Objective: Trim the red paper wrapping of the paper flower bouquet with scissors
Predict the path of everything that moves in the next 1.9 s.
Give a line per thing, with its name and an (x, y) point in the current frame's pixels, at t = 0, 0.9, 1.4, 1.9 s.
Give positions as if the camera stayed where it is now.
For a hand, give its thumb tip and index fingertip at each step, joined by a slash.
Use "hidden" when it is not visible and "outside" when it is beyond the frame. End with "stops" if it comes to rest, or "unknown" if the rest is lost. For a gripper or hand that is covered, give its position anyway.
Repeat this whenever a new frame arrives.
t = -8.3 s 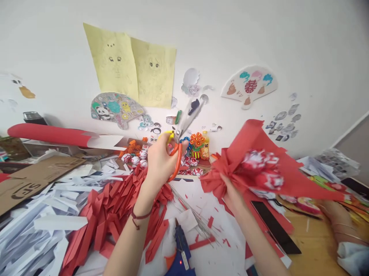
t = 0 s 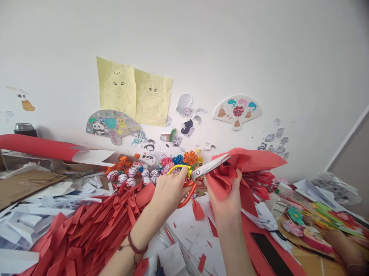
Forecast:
scissors with yellow and orange handles: (196, 174) (170, 154) (173, 155) (183, 175)
paper flower bouquet in red wrapping: hidden (258, 160) (229, 169) (244, 157)
left hand: (191, 181)/(184, 178) (176, 160)/(172, 166) (177, 162)/(171, 167) (181, 178)/(176, 175)

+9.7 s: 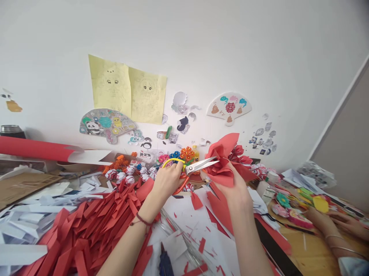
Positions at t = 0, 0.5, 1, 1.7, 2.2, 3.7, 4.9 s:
scissors with yellow and orange handles: (189, 169) (188, 168) (188, 169) (185, 166) (182, 159) (196, 171) (202, 175)
paper flower bouquet in red wrapping: (227, 162) (225, 162) (223, 162) (227, 158) (243, 158) hidden (247, 164)
left hand: (182, 173)/(181, 169) (183, 173)/(180, 169) (186, 175)/(180, 172) (185, 169)/(178, 167) (184, 163)/(178, 167) (200, 175)/(191, 180) (209, 179)/(198, 184)

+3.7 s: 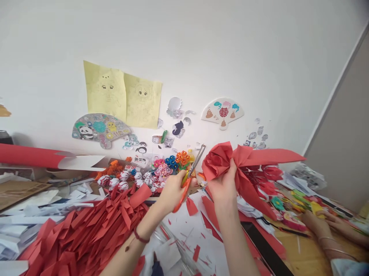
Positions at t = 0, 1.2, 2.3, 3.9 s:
scissors with yellow and orange handles: (189, 176) (195, 180) stops
left hand: (193, 180)/(184, 185) (202, 183)/(191, 189) (199, 182)/(187, 185) (201, 184)/(187, 193)

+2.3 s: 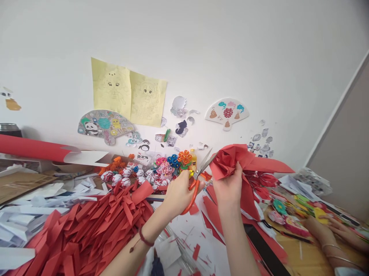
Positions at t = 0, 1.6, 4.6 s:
scissors with yellow and orange handles: (197, 175) (198, 177) (155, 150)
paper flower bouquet in red wrapping: (241, 169) (240, 170) (198, 165)
left hand: (202, 181)/(190, 184) (203, 183)/(189, 191) (162, 153)/(152, 167)
right hand: (235, 158)/(231, 152) (233, 160)/(227, 153) (196, 174)/(196, 173)

